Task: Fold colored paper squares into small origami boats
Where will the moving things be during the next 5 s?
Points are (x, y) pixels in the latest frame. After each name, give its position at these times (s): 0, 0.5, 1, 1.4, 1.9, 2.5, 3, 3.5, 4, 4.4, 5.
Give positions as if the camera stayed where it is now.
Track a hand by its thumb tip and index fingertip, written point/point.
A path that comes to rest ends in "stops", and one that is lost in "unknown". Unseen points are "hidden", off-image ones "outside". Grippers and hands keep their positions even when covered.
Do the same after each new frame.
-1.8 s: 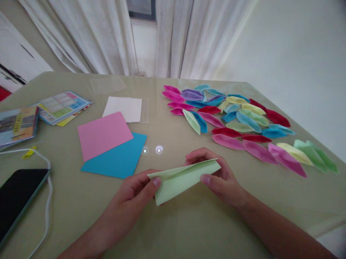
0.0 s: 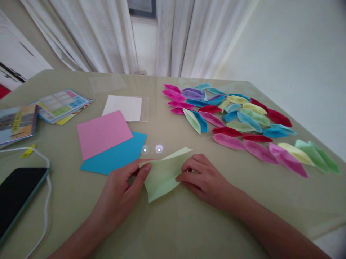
light green origami paper: (165, 175) (165, 172) (167, 169) (164, 160) (162, 160) (162, 160) (162, 160) (161, 160) (161, 160) (161, 159) (172, 168)
left hand: (151, 166)/(152, 170) (146, 170)/(151, 165) (148, 173)/(156, 163) (154, 176)/(156, 162) (154, 183)/(167, 183) (165, 192)/(169, 194) (165, 193)/(168, 193) (164, 195)/(169, 187) (167, 201)/(168, 194) (167, 202)/(173, 189) (159, 184)/(159, 183)
right hand: (181, 178)/(178, 181) (183, 181)/(181, 180) (179, 183)/(174, 182) (177, 195)/(174, 191) (177, 188)/(175, 188) (175, 182)/(178, 183) (174, 180)/(178, 181) (174, 179)/(178, 180) (174, 179)/(176, 176) (174, 183)/(176, 176) (190, 186)/(184, 171)

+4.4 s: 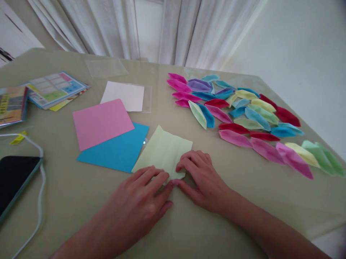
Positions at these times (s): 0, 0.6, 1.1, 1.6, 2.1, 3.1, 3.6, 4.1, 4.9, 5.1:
light green origami paper: (164, 153) (175, 163) (175, 158) (171, 158) (171, 153) stops
left hand: (169, 197)/(175, 185) (161, 179)/(162, 178) (151, 168)/(156, 165) (167, 186)/(174, 178) (172, 195)/(178, 184) (170, 193)/(184, 193) (167, 192)/(183, 191) (170, 195)/(181, 186) (174, 198)/(181, 183) (174, 198)/(182, 183)
right hand: (177, 178)/(179, 171) (193, 183)/(188, 167) (192, 187)/(184, 173) (192, 180)/(185, 178) (186, 177)/(186, 177) (190, 184)/(188, 184) (189, 180)/(187, 182) (187, 178)/(189, 178) stops

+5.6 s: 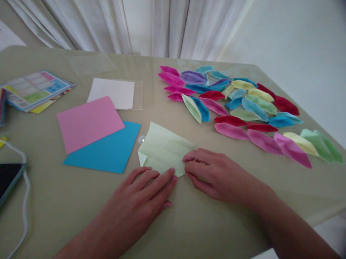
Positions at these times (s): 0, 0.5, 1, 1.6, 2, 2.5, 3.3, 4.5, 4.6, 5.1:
left hand: (166, 195)/(177, 181) (168, 197)/(174, 182) (163, 190)/(163, 181) (145, 178)/(165, 171) (160, 193)/(174, 186) (154, 191)/(172, 185) (158, 190)/(174, 184) (160, 191)/(175, 183) (161, 191)/(174, 183) (144, 174)/(153, 171)
right hand: (189, 176)/(185, 178) (190, 188)/(188, 188) (188, 179)/(191, 182) (187, 172)/(179, 171) (184, 176)/(179, 178) (180, 174)/(179, 174) (179, 171)/(180, 172) (181, 168)/(185, 157) (183, 165)/(187, 155) (195, 179)/(186, 161)

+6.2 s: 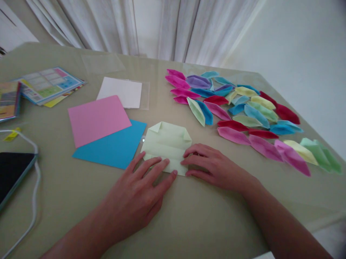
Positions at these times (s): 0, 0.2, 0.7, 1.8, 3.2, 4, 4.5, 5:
left hand: (163, 190)/(177, 175) (163, 190)/(176, 174) (161, 186)/(174, 174) (166, 191)/(175, 183) (168, 189)/(178, 175) (168, 187)/(181, 172) (154, 178)/(170, 164) (149, 159)/(150, 154)
right hand: (188, 173)/(183, 167) (185, 171)/(182, 167) (189, 176)/(182, 169) (183, 168)/(183, 170) (187, 173)/(185, 173) (186, 177)/(187, 179) (185, 176)/(186, 174) (190, 162)/(190, 166)

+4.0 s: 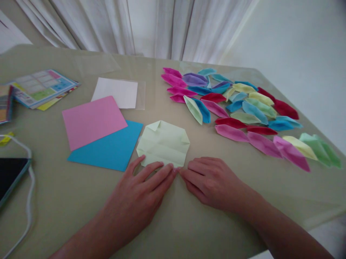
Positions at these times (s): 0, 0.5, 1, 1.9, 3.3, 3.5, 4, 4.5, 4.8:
light green origami paper: (163, 145) (165, 147) (164, 153) (162, 163) (175, 177) (173, 184) (174, 179) (175, 181) (163, 165)
left hand: (166, 187)/(178, 172) (151, 179)/(167, 164) (145, 160)/(147, 155) (148, 159)/(144, 158) (164, 179)/(157, 190) (165, 183)/(155, 196) (169, 182)/(165, 196) (173, 187)/(169, 199) (163, 170)/(163, 178)
right hand: (184, 177)/(185, 178) (183, 175)/(184, 174) (188, 161)/(188, 165) (182, 155)/(180, 151) (187, 160)/(187, 164) (185, 165)/(184, 167) (187, 181)/(181, 169) (203, 148)/(189, 167) (194, 180)/(194, 148)

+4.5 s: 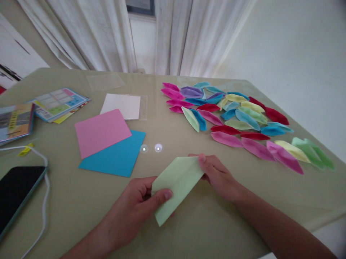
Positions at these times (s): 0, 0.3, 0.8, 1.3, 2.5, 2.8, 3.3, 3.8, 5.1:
light green origami paper: (176, 184) (164, 169) (181, 163) (180, 161) stops
left hand: (173, 189)/(171, 202) (164, 173)/(165, 182) (158, 177)/(163, 165) (157, 185)/(172, 180) (164, 194)/(176, 185) (164, 193)/(175, 184) (166, 195)/(175, 184) (167, 193)/(176, 181) (169, 193)/(177, 180)
right hand: (199, 153)/(188, 172) (192, 181)/(191, 153) (182, 185)/(178, 188) (181, 187)/(181, 188) (181, 175)/(181, 176) (181, 175)/(182, 175) (181, 174)/(179, 175) (181, 184)/(177, 179) (183, 185)/(182, 184)

